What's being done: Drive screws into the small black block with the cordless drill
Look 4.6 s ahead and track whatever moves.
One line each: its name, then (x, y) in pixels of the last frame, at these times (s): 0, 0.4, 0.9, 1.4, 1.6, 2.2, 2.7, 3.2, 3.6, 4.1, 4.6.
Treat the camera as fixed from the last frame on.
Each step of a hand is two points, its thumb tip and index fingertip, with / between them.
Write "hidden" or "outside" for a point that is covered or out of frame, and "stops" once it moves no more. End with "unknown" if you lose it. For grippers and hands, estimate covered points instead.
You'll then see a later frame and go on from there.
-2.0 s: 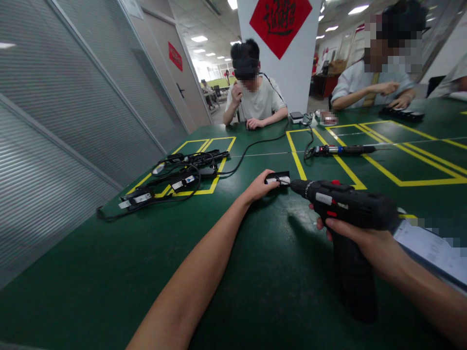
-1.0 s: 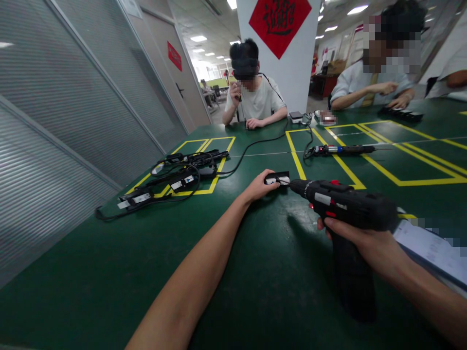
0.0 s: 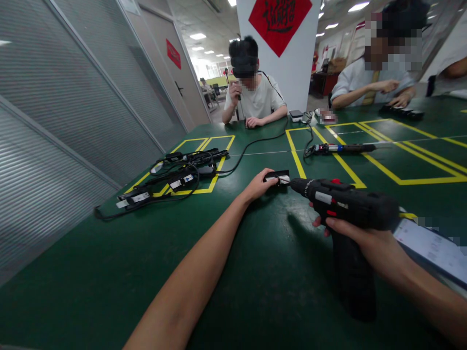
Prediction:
right hand: (328, 217)/(323, 209) (329, 218)/(322, 205) (328, 219)/(326, 210) (329, 224)/(322, 212) (327, 225)/(322, 205) (327, 226)/(321, 213) (327, 225)/(322, 211) (327, 225)/(325, 227) (326, 223)/(322, 222) (324, 225)/(324, 224) (326, 225)/(324, 226)

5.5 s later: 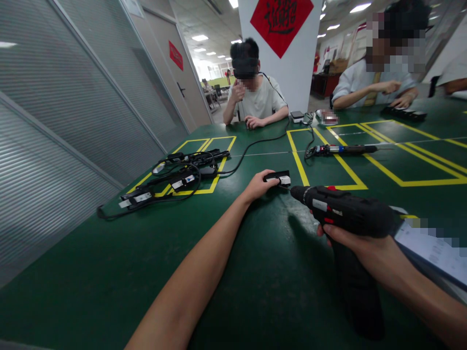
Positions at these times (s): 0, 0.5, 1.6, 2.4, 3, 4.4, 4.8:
right hand: (326, 226)/(323, 227) (327, 225)/(322, 213) (327, 226)/(326, 225) (327, 226)/(325, 226) (328, 226)/(325, 225) (326, 225)/(322, 202) (325, 223)/(320, 207)

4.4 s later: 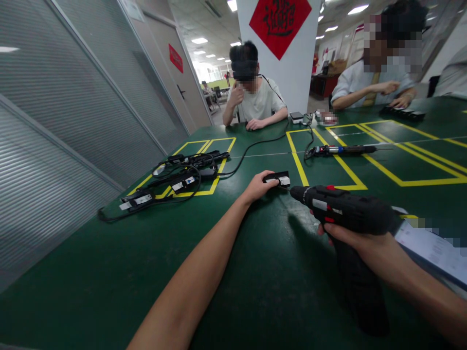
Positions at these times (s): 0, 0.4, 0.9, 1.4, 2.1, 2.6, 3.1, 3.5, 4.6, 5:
right hand: (325, 226)/(321, 203) (324, 224)/(319, 208) (326, 227)/(321, 223) (326, 226)/(322, 225) (327, 225)/(324, 230) (328, 225)/(324, 228) stops

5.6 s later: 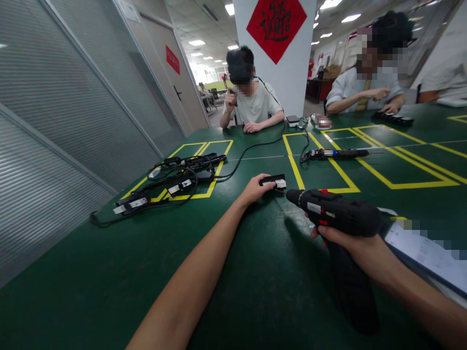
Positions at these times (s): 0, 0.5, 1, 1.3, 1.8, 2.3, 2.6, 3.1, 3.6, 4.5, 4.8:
right hand: (322, 228)/(318, 231) (320, 229)/(316, 223) (321, 229)/(318, 230) (321, 229)/(318, 229) (321, 228)/(318, 227) (323, 229)/(321, 230) (321, 228)/(319, 217) (322, 227)/(319, 229) stops

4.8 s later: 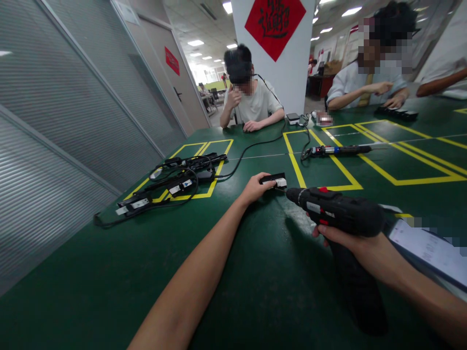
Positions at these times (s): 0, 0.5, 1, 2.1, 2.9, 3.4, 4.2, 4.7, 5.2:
right hand: (320, 225)/(319, 228) (321, 226)/(320, 233) (321, 226)/(317, 227) (320, 223)/(316, 219) (321, 224)/(318, 222) (321, 222)/(318, 225) (322, 221)/(316, 212) (320, 225)/(320, 228) (320, 226)/(318, 221)

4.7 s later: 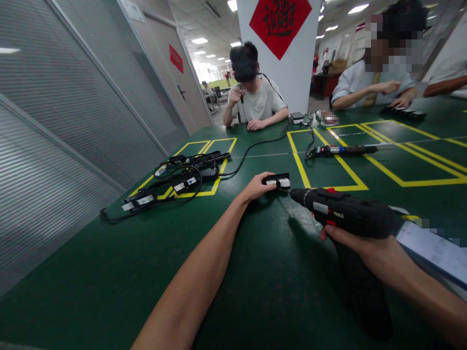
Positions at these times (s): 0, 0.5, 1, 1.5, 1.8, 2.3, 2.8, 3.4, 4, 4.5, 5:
black cordless drill: (350, 224) (350, 223) (350, 223) (350, 223) (358, 223) (318, 223) (305, 218) (315, 229) (315, 229) (315, 229) hidden
tiny black part: hidden hidden hidden hidden hidden hidden hidden hidden (268, 176) (249, 193) (178, 223)
left hand: (275, 187)/(276, 176) (277, 187)/(276, 177) (277, 188)/(276, 177) (277, 188)/(276, 177) (278, 188)/(276, 177) (281, 192)/(280, 180) (280, 192)/(281, 180) (281, 193)/(282, 183) (276, 179)/(274, 170) (251, 203)/(253, 191) (173, 236)/(182, 223)
right hand: (327, 225)/(326, 228) (327, 226)/(323, 220) (327, 226)/(326, 228) (326, 225)/(326, 230) (332, 224)/(327, 205) (325, 239)/(313, 199) (309, 233)/(305, 195) (285, 182)/(286, 173) (286, 180)/(282, 175) unknown

